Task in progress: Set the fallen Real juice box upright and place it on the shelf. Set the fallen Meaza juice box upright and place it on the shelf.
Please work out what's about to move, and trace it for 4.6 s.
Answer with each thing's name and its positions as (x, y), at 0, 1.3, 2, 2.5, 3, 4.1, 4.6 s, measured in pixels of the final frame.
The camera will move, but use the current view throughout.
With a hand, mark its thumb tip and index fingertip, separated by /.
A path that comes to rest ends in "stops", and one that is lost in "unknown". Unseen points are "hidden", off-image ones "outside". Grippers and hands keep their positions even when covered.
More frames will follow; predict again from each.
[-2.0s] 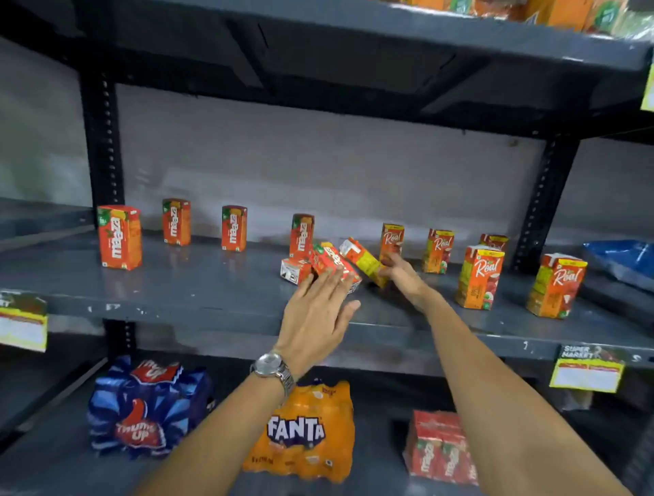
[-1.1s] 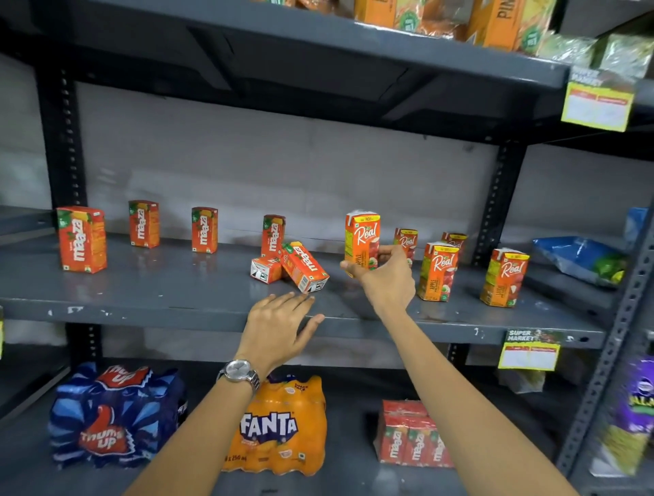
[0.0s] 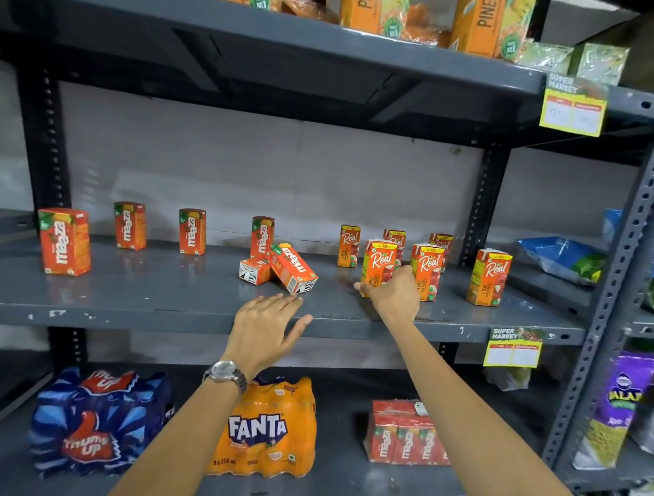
red-orange Maaza juice box: (292, 268) (318, 249) (313, 251) (250, 227) (168, 248) stops
red-orange Maaza juice box: (255, 271) (255, 271) (255, 271) (255, 271) (255, 271) (259, 258) (300, 255)
left hand: (309, 310)/(297, 305) (279, 316)/(265, 304) (279, 314)/(265, 304) (173, 289)/(168, 275) (144, 316)/(144, 298) (246, 311)/(243, 303) (282, 317)/(282, 306)
right hand: (357, 280)/(396, 272) (321, 268)/(323, 260) (320, 264)/(322, 252) (258, 246)/(265, 235) (175, 266)/(188, 254) (270, 254)/(284, 242) (315, 229)/(312, 220)

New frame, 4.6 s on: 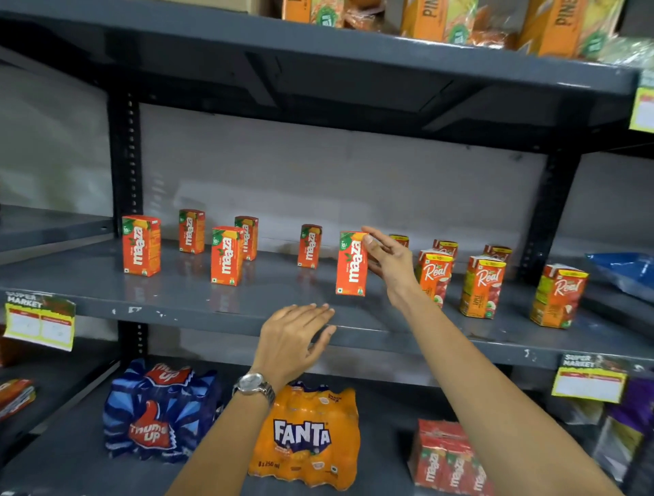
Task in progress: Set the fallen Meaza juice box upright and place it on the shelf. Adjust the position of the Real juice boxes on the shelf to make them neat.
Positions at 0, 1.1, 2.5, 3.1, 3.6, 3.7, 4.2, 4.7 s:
red-orange Maaza juice box: (353, 264) (346, 262) (305, 261) (296, 262) (301, 263) stops
left hand: (333, 326)/(332, 314) (301, 311)/(300, 300) (225, 273)/(216, 247) (224, 267)/(222, 250) (225, 269)/(221, 250) (227, 270)/(219, 249) (221, 226)/(210, 209) (413, 277)/(409, 266)
right hand: (366, 239)/(363, 230) (359, 237)/(360, 229) (307, 276)/(319, 265) (300, 279)/(311, 268) (304, 278)/(313, 267) (303, 278)/(313, 266) (342, 260)/(352, 243) (458, 297)/(456, 286)

